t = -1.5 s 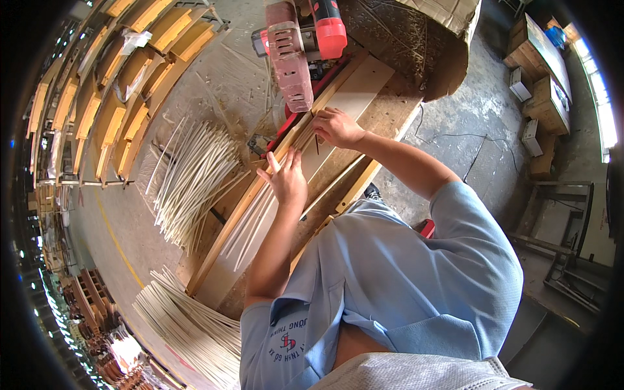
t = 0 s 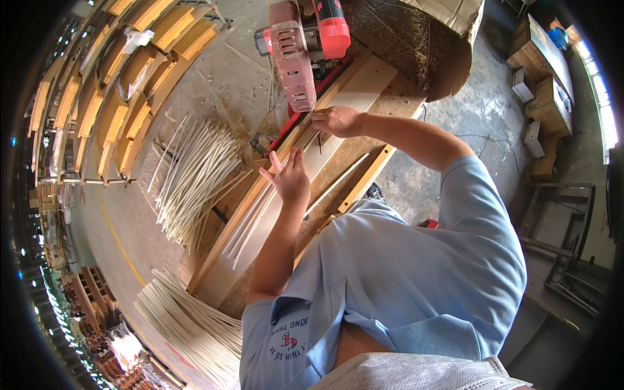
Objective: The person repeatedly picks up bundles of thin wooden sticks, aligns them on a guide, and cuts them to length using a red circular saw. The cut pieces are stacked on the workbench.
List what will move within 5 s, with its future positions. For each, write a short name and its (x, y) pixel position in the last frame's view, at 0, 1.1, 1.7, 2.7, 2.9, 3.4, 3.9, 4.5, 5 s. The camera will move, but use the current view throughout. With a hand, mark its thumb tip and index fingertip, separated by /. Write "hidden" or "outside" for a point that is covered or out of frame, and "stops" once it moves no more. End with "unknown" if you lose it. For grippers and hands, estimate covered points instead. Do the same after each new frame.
left hand: (296, 164)/(297, 150) (298, 160)/(299, 147) (299, 158)/(300, 145) (306, 156)/(300, 146) (301, 160)/(299, 146) (301, 160)/(300, 147) (301, 161)/(299, 148) (300, 163)/(302, 146) (317, 151)/(311, 140)
right hand: (319, 132)/(318, 127) (320, 132)/(320, 129) (360, 157)/(357, 153) (319, 140)/(318, 135) (319, 136)/(317, 132) (324, 131)/(320, 129) (325, 132)/(321, 134) (329, 139)/(325, 135) (334, 137)/(329, 126)

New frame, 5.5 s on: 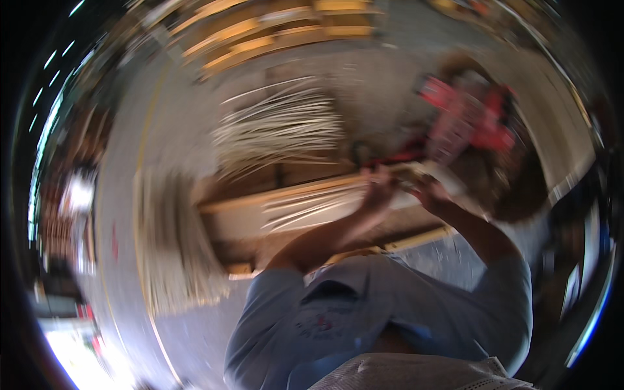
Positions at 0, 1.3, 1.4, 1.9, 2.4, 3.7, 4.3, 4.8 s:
red circular saw: (466, 119) (456, 109) (450, 108) (463, 132) (462, 142) stops
left hand: (394, 187)/(399, 177) (383, 184)/(388, 174) (382, 186)/(387, 175) (379, 184)/(389, 174) (378, 186)/(390, 176) (381, 188)/(386, 176) (381, 186)/(393, 174) (381, 186)/(391, 174)
right hand: (408, 193)/(407, 179) (480, 77)/(481, 79) (474, 83)/(474, 82) (485, 112)/(495, 98) (479, 141)/(487, 125) (470, 159)/(481, 142) (465, 163)/(478, 146) (463, 167)/(476, 150)

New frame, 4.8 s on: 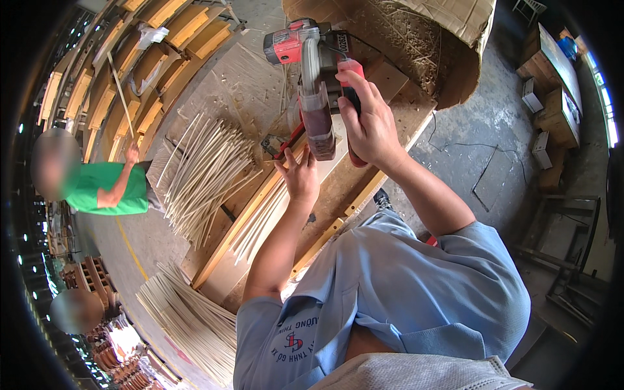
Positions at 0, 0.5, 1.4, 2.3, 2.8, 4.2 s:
red circular saw: (320, 84) (320, 85) (321, 84) (313, 50) stops
bundle of thin wooden sticks: (273, 203) (273, 202) (273, 201) (274, 197) (263, 199) (188, 185)
left hand: (309, 163)/(311, 146) (309, 165)/(311, 147) (310, 162)/(310, 146) (309, 163)/(309, 146) (285, 185)/(275, 164) (200, 180)/(194, 177)
right hand: (342, 102)/(341, 76) (343, 108)/(342, 82) (340, 101)/(348, 69) (315, 140)/(310, 148) (294, 143)/(289, 146) (286, 201)/(290, 200)

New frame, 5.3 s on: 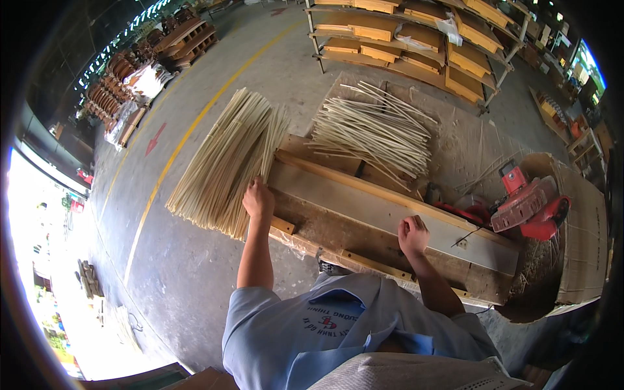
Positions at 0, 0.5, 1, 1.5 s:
bundle of thin wooden sticks: (268, 161) (286, 179) (304, 192) (309, 194)
left hand: (264, 185)/(261, 180) (291, 191)/(291, 196) (307, 200)/(312, 202) (314, 200)/(322, 206)
right hand: (403, 221)/(405, 223) (393, 215)/(394, 218) (309, 181)/(308, 190) (303, 188)/(306, 196)

